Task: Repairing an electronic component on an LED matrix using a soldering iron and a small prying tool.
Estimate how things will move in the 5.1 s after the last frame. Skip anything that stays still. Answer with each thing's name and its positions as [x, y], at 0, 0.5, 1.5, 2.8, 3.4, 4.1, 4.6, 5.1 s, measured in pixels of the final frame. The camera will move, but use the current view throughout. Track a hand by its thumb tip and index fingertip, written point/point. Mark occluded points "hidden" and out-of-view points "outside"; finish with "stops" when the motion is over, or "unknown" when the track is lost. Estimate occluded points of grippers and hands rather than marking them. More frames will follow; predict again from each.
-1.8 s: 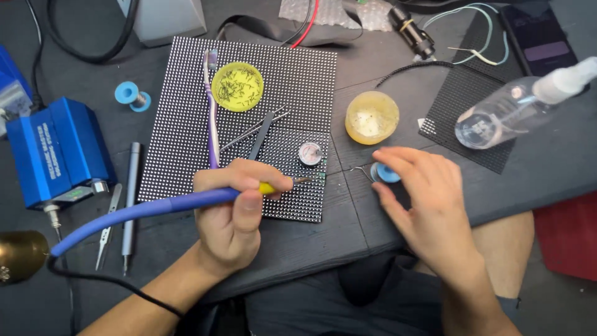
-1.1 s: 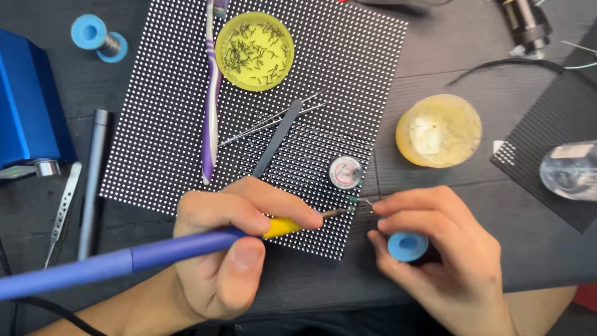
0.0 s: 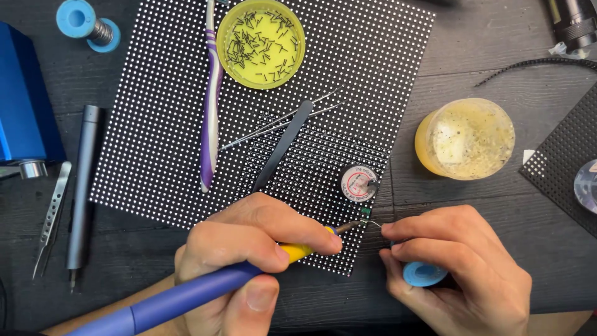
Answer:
blue and yellow soldering iron: [215, 282] [215, 278] [219, 279] [227, 274] stops

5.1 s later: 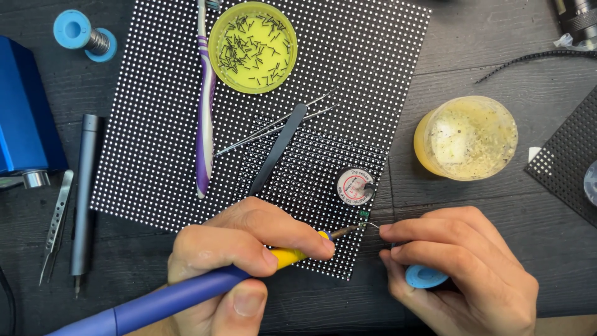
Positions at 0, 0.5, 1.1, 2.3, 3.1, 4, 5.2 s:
blue and yellow soldering iron: [208, 285] [206, 285] [210, 286] [207, 287] [199, 290] [195, 294] hidden
blue spool of solder wire: [426, 274] [427, 274] [426, 274] [426, 274] [427, 276] [426, 276] [452, 233]
left hand: [253, 287]/[264, 264] [253, 286]/[259, 263] [254, 286]/[263, 265] [250, 287]/[262, 265] [247, 290]/[253, 266] [244, 293]/[251, 269] unknown
right hand: [380, 247]/[395, 252] [380, 245]/[395, 253] [380, 247]/[396, 255] [379, 246]/[394, 253] [380, 247]/[396, 255] [381, 248]/[392, 255] [415, 262]/[427, 268]

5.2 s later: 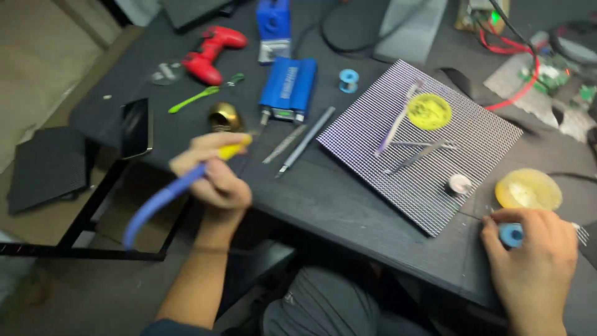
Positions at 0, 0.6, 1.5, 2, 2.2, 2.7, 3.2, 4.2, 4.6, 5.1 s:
blue and yellow soldering iron: [194, 175] [163, 140] [151, 143] [323, 278] [452, 302] [559, 305] [547, 286] [482, 253] [470, 262] [469, 258]
black tweezers: [415, 158] [415, 158] [415, 158] [415, 158] [415, 158] [426, 157] [466, 165] [442, 187] stops
left hand: [215, 162]/[220, 159] [180, 132]/[189, 127] [167, 135]/[185, 132] [329, 278]/[337, 258] [431, 296]/[454, 285] [423, 181]/[426, 161] [502, 173]/[497, 179] [469, 183]/[476, 171] stops
right hand: [490, 220]/[496, 222] [231, 154]/[200, 121] [211, 123]/[199, 113] [332, 261]/[349, 229] [449, 276]/[467, 265] [544, 282]/[550, 263] [535, 276]/[523, 263] [481, 278]/[479, 268] [462, 280]/[461, 266] [465, 277]/[458, 264]

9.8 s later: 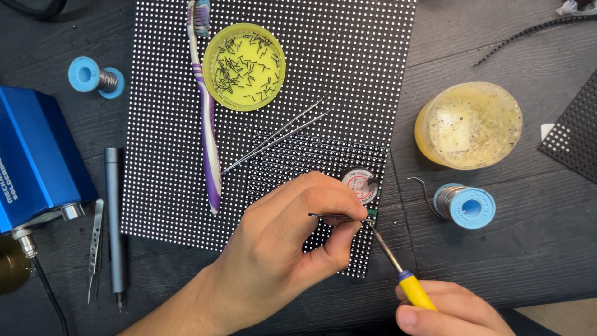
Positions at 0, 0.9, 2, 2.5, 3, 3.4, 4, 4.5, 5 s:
blue and yellow soldering iron: [413, 289] [412, 290] [420, 294] [431, 297] [419, 295] [415, 294] stops
right hand: outside/[403, 310] outside/[401, 311] outside/[409, 313] outside/[410, 332] outside/[398, 324] outside/[392, 320] stops

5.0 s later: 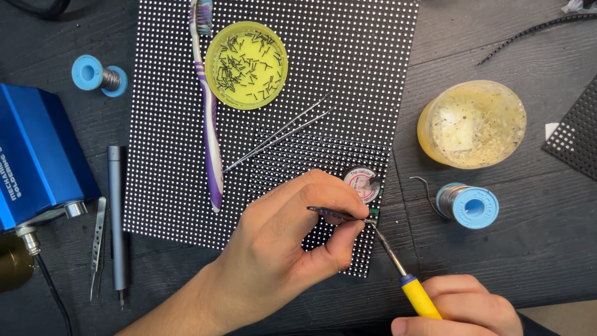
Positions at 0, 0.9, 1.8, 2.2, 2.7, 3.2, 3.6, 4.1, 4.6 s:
blue and yellow soldering iron: [417, 294] [421, 295] [427, 296] [428, 295] [428, 295] [430, 292] [437, 296] outside outside
left hand: [357, 218]/[360, 208] [357, 218]/[359, 208] [355, 218]/[358, 212] [355, 218]/[358, 212] [356, 217]/[360, 211] [353, 216]/[357, 211] [349, 230]/[349, 222] unknown
right hand: outside/[395, 318] outside/[400, 323] outside/[419, 328] outside/[422, 326] outside/[423, 325] outside/[426, 324] outside/[434, 331] outside outside

